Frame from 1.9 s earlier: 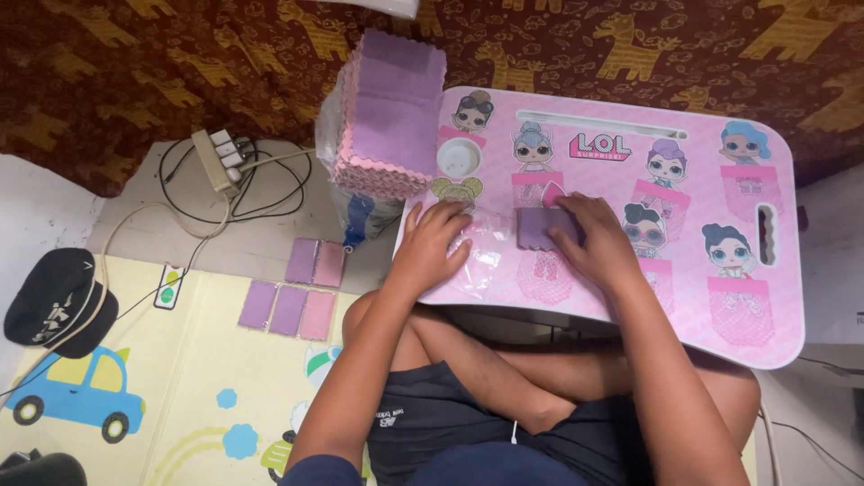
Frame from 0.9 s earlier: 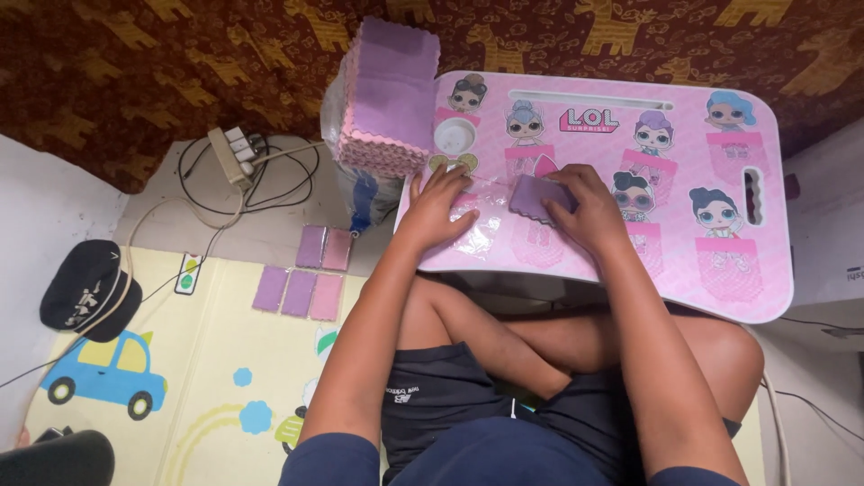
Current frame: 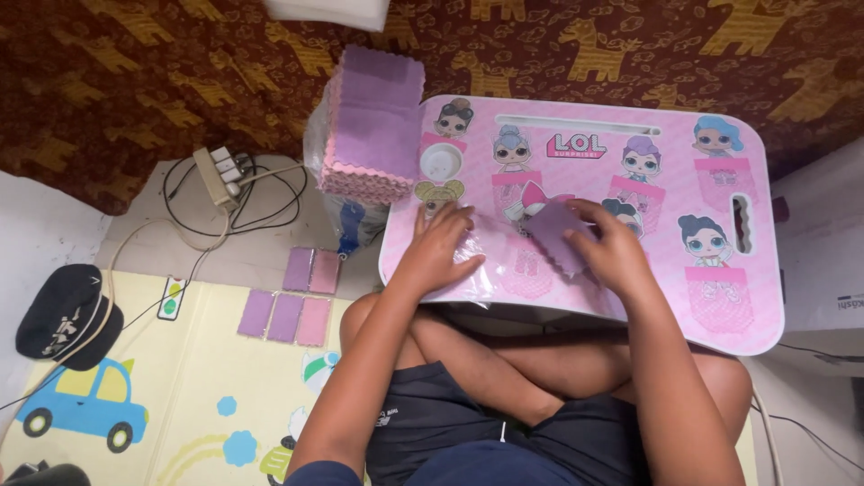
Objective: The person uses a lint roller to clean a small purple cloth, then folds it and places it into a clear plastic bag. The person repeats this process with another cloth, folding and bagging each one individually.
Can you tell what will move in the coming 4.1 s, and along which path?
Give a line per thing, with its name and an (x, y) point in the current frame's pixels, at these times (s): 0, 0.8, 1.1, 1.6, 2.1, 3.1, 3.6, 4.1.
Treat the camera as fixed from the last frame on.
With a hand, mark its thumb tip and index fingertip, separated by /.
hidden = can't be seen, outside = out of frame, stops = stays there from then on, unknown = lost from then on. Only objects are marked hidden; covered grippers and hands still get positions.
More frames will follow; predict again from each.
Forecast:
folded purple cloth: (558, 235) (584, 212) (574, 218) (566, 227) (570, 210) (580, 155) (584, 158) (585, 161)
clear plastic bag: (479, 257) (550, 283) (549, 287) (545, 291) (535, 268) (538, 201) stops
left hand: (483, 260)/(472, 231) (558, 273)/(553, 240) (558, 272)/(550, 239) (549, 258)/(546, 243) (546, 220)/(545, 218) (536, 169)/(550, 156) (537, 168)/(553, 150) (540, 166)/(554, 138)
right hand: (566, 234)/(570, 206) (584, 232)/(591, 204) (586, 233)/(578, 211) (581, 236)/(567, 221) (560, 234)/(565, 204) (576, 179)/(591, 147) (597, 167)/(596, 151) (602, 170)/(591, 155)

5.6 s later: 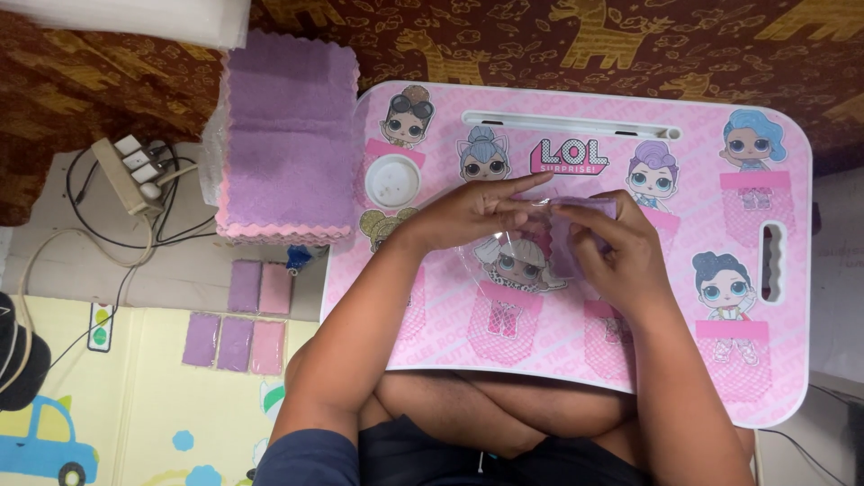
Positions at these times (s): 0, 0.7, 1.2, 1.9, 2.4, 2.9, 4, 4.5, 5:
folded purple cloth: (578, 227) (562, 228) (554, 226) (550, 232) (548, 233) (549, 225) (553, 219) stops
clear plastic bag: (524, 247) (527, 250) (533, 246) (537, 248) (541, 243) (546, 230) (553, 214) (546, 206) (551, 212)
left hand: (529, 221)/(553, 174) (536, 232)/(557, 205) (540, 230)/(555, 232) (541, 220)/(554, 224) (544, 205)/(564, 201) (543, 196)/(560, 188) (551, 200)/(566, 169) (576, 358)/(678, 272) (614, 345)/(655, 228)
right hand: (582, 227)/(555, 210) (573, 233)/(590, 193) (572, 216)/(573, 197) (566, 220)/(560, 207) (551, 232)/(553, 209) (605, 211)/(639, 166) (593, 212)/(631, 161) (595, 198)/(627, 154) (596, 205)/(633, 153)

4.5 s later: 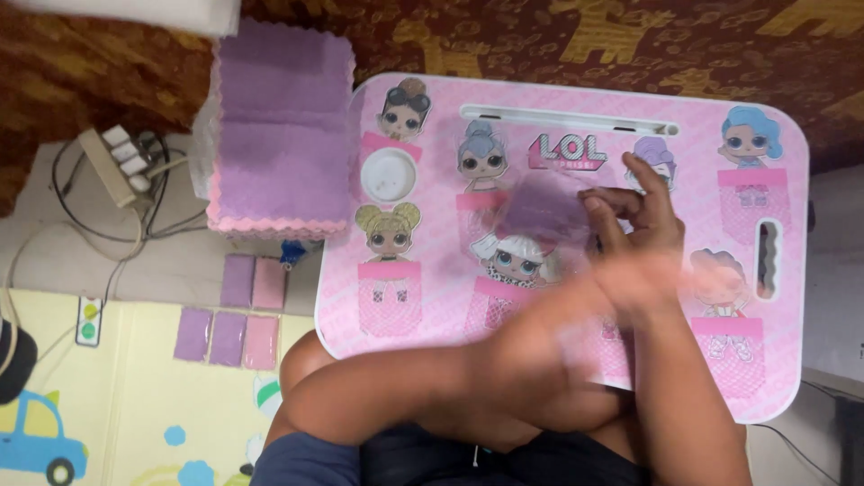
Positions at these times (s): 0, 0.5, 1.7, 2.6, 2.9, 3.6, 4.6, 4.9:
left hand: (583, 364)/(683, 278) (621, 351)/(662, 233) (528, 206)/(545, 201) (525, 188)/(537, 160) (539, 207)/(554, 194) (530, 203)/(545, 173) (520, 196)/(529, 175) (521, 193)/(535, 173)
right hand: (595, 200)/(628, 157) (597, 208)/(635, 157) (598, 214)/(642, 158) (594, 214)/(644, 155) (609, 207)/(664, 151) (597, 213)/(642, 154) (600, 208)/(609, 174) (606, 203)/(604, 190)

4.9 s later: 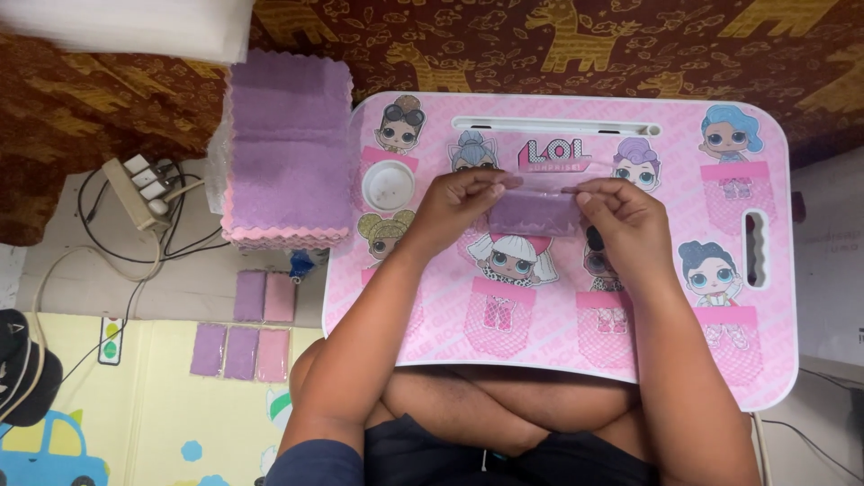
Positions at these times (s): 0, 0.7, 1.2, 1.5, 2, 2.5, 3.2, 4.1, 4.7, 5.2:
folded purple cloth: (535, 212) (535, 210) (537, 207) (536, 202) (543, 194) (550, 193) (499, 281) (399, 336) (329, 352) (225, 309)
clear plastic bag: (536, 207) (536, 207) (538, 205) (538, 200) (543, 193) (550, 193) (499, 278) (398, 333) (328, 350) (224, 308)
left hand: (502, 191)/(514, 172) (492, 191)/(511, 180) (481, 179)/(499, 152) (500, 198)/(505, 169) (495, 190)/(504, 173) (467, 167)/(501, 205) (457, 295)/(463, 270) (346, 347)/(354, 329) (288, 363)/(294, 342) (200, 333)/(201, 322)
right hand: (584, 196)/(581, 185) (583, 192)/(580, 182) (592, 194)/(588, 198) (608, 188)/(598, 181) (589, 192)/(589, 172) (590, 207)/(595, 190) (534, 298)/(555, 245) (439, 320)/(436, 277) (357, 333)/(350, 293) (344, 317)/(345, 281)

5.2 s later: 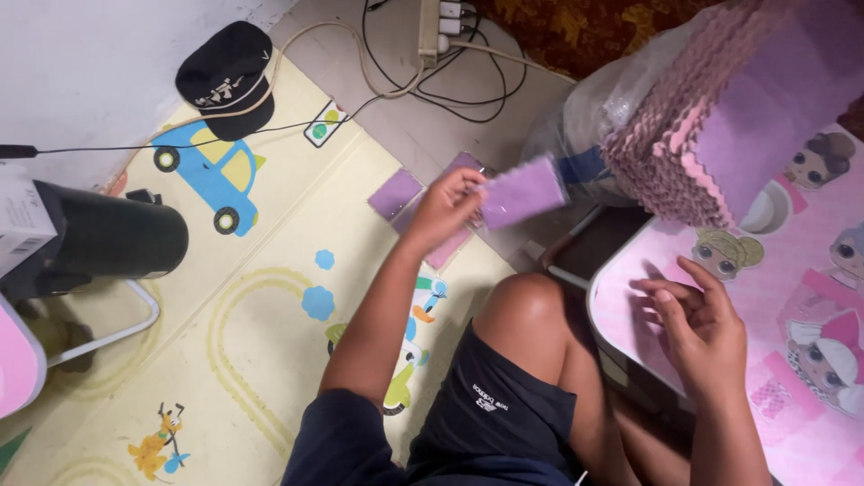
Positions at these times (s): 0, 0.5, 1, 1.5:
folded purple cloth: (521, 193) (439, 146) (434, 151) (435, 154)
clear plastic bag: (521, 192) (439, 146) (436, 151) (436, 154)
left hand: (485, 196)/(488, 187) (423, 147)/(420, 146) (414, 158)/(413, 152) (415, 161)/(419, 153)

